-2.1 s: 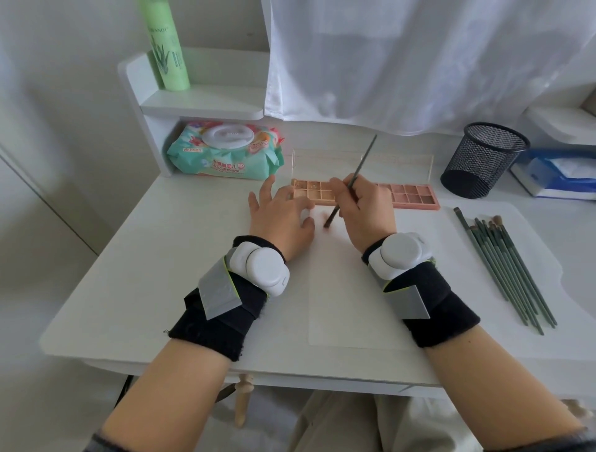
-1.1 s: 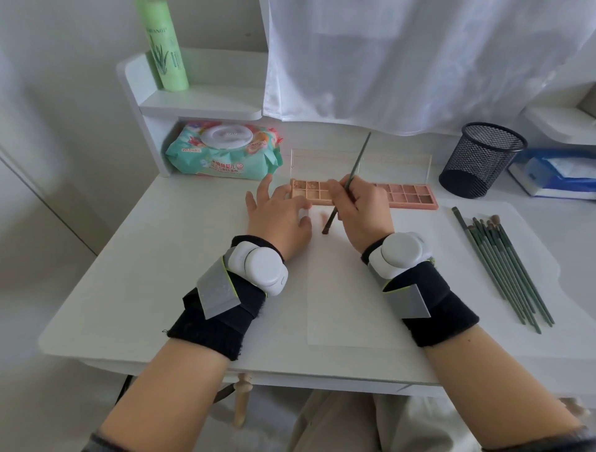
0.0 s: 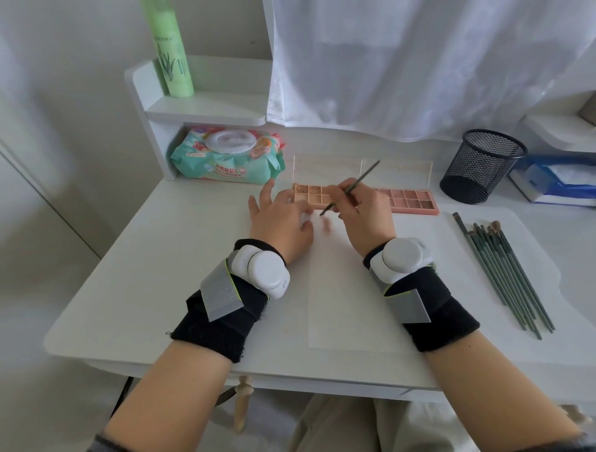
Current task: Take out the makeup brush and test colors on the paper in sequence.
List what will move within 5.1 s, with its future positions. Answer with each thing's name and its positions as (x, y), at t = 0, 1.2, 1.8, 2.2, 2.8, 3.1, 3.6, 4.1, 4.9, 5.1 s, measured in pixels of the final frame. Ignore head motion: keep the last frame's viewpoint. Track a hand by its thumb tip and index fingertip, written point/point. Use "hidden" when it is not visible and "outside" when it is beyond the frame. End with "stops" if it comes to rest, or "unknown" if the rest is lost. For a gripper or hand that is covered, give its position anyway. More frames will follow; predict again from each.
green makeup brush with flat dark tip: (350, 188) (533, 216) (505, 264) (478, 257) stops
thin green makeup brush with small tip: hidden hidden hidden (476, 259) (479, 252) (505, 216) (479, 171) (457, 174) stops
left hand: (306, 217)/(312, 204) (463, 272)/(441, 235) (464, 250)/(449, 237) (467, 255)/(450, 238) (462, 252)/(452, 238) (444, 238)/(441, 223) (450, 231)/(422, 221) (433, 231)/(414, 222) stops
right hand: (331, 183)/(333, 198) (483, 207)/(473, 202) (484, 248)/(459, 233) (473, 242)/(480, 247) (469, 230)/(484, 241) (495, 197)/(487, 185) (468, 161)/(465, 171) (436, 175)/(432, 183) (442, 173)/(436, 181) (441, 175)/(436, 184)

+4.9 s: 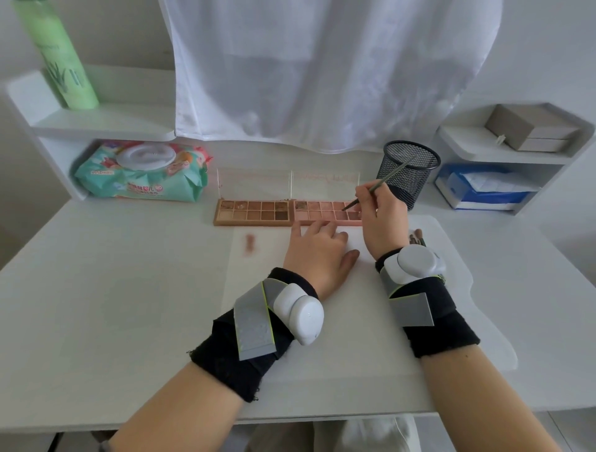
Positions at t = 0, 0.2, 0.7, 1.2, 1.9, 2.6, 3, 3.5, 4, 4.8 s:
thin green makeup brush with small tip: (377, 185) (375, 187) (373, 188) (371, 189) (375, 186) (349, 188) (294, 203) (288, 206) stops
left hand: (354, 244)/(342, 234) (355, 245)/(342, 235) (355, 245)/(342, 235) (354, 245)/(342, 236) (355, 245)/(341, 235) (323, 271)/(319, 244) (290, 293)/(289, 270) (283, 294)/(284, 278) (284, 294)/(285, 272) (285, 296)/(286, 273)
right hand: (361, 185)/(357, 193) (360, 187)/(358, 196) (359, 186)/(358, 197) (353, 191)/(351, 202) (358, 188)/(357, 201) (336, 178)/(331, 192) (274, 207)/(272, 219) (271, 210)/(275, 225) (271, 209)/(272, 221) (271, 209)/(275, 227)

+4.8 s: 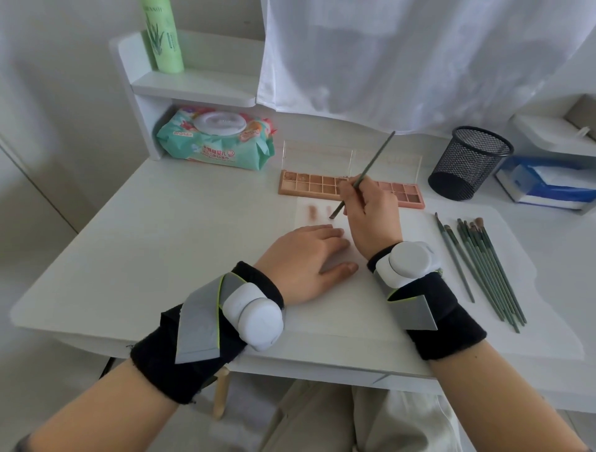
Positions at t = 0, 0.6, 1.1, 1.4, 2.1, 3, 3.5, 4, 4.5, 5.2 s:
right hand: (344, 180)/(345, 198) (345, 180)/(345, 196) (343, 181)/(340, 190) (345, 178)/(341, 191) (344, 180)/(338, 189) (344, 179)/(344, 197) (345, 179)/(343, 194) (348, 179)/(343, 187) (354, 178)/(348, 187) (359, 178)/(353, 189)

